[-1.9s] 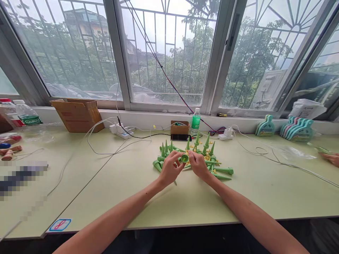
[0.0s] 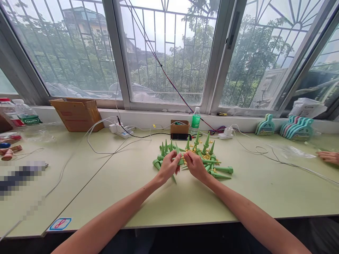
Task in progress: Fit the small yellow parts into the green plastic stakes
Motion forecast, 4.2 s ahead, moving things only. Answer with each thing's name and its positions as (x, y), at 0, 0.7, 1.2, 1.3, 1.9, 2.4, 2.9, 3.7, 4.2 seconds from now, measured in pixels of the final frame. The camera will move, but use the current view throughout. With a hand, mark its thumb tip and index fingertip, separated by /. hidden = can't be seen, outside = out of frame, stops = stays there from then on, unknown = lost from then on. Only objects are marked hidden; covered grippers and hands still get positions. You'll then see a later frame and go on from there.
green plastic watering stake: (178, 152) (180, 152) (181, 152) (181, 152) (178, 151) (174, 154) (179, 156) (181, 156) (183, 158)

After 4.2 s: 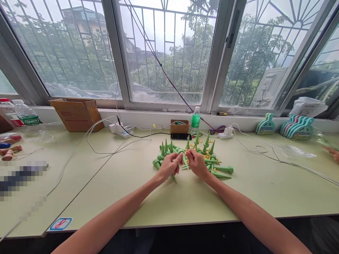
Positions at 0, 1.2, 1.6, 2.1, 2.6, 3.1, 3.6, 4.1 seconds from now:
left hand: (183, 154)/(181, 163) (185, 161)/(180, 160) (185, 161)/(180, 159) (185, 160)/(182, 159) (183, 158)/(181, 157) (180, 149)/(180, 159) (183, 153)/(180, 159) (183, 154)/(180, 160)

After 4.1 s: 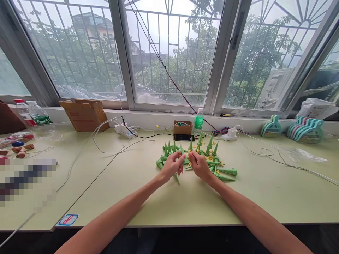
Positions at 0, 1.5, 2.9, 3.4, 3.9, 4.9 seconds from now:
green plastic watering stake: (184, 155) (182, 154) (185, 158) (186, 161) (186, 160) (184, 155)

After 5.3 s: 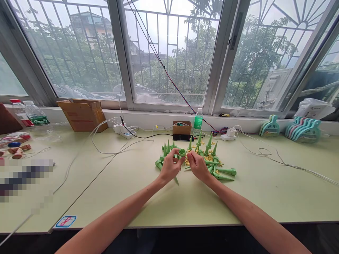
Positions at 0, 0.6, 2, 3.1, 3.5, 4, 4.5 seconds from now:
left hand: (186, 157)/(183, 155) (178, 148)/(183, 163) (189, 158)/(186, 161) (188, 161)/(188, 156) (187, 160)/(188, 156) (186, 161)/(190, 155) (185, 160)/(190, 154)

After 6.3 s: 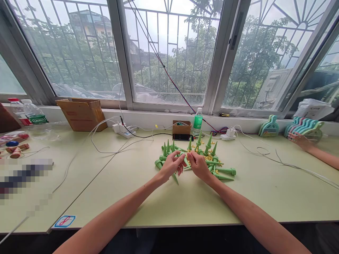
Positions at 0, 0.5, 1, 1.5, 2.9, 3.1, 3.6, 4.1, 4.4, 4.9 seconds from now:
green plastic watering stake: (183, 159) (186, 161) (185, 160) (184, 157) (181, 158) (181, 158) (180, 156) (182, 152) stops
left hand: (186, 154)/(184, 157) (187, 158)/(185, 154) (187, 160)/(186, 153) (187, 161)/(186, 152) (180, 149)/(181, 159) (182, 151)/(183, 160) (185, 154)/(182, 160) stops

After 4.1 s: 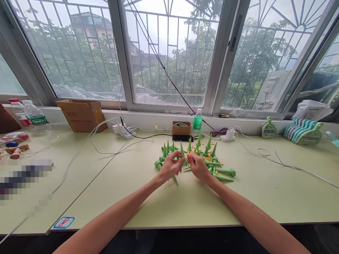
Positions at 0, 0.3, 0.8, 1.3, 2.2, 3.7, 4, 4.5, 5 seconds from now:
green plastic watering stake: (182, 152) (184, 153) (182, 153) (183, 156) (184, 159) (183, 156) (184, 157) (186, 159) (186, 155)
left hand: (186, 158)/(182, 158) (186, 159)/(184, 159) (185, 157)/(185, 157) (182, 151)/(182, 157) (186, 157)/(182, 158) (179, 150)/(182, 167) (181, 151)/(184, 169) (184, 155)/(185, 165) (188, 160)/(186, 160)

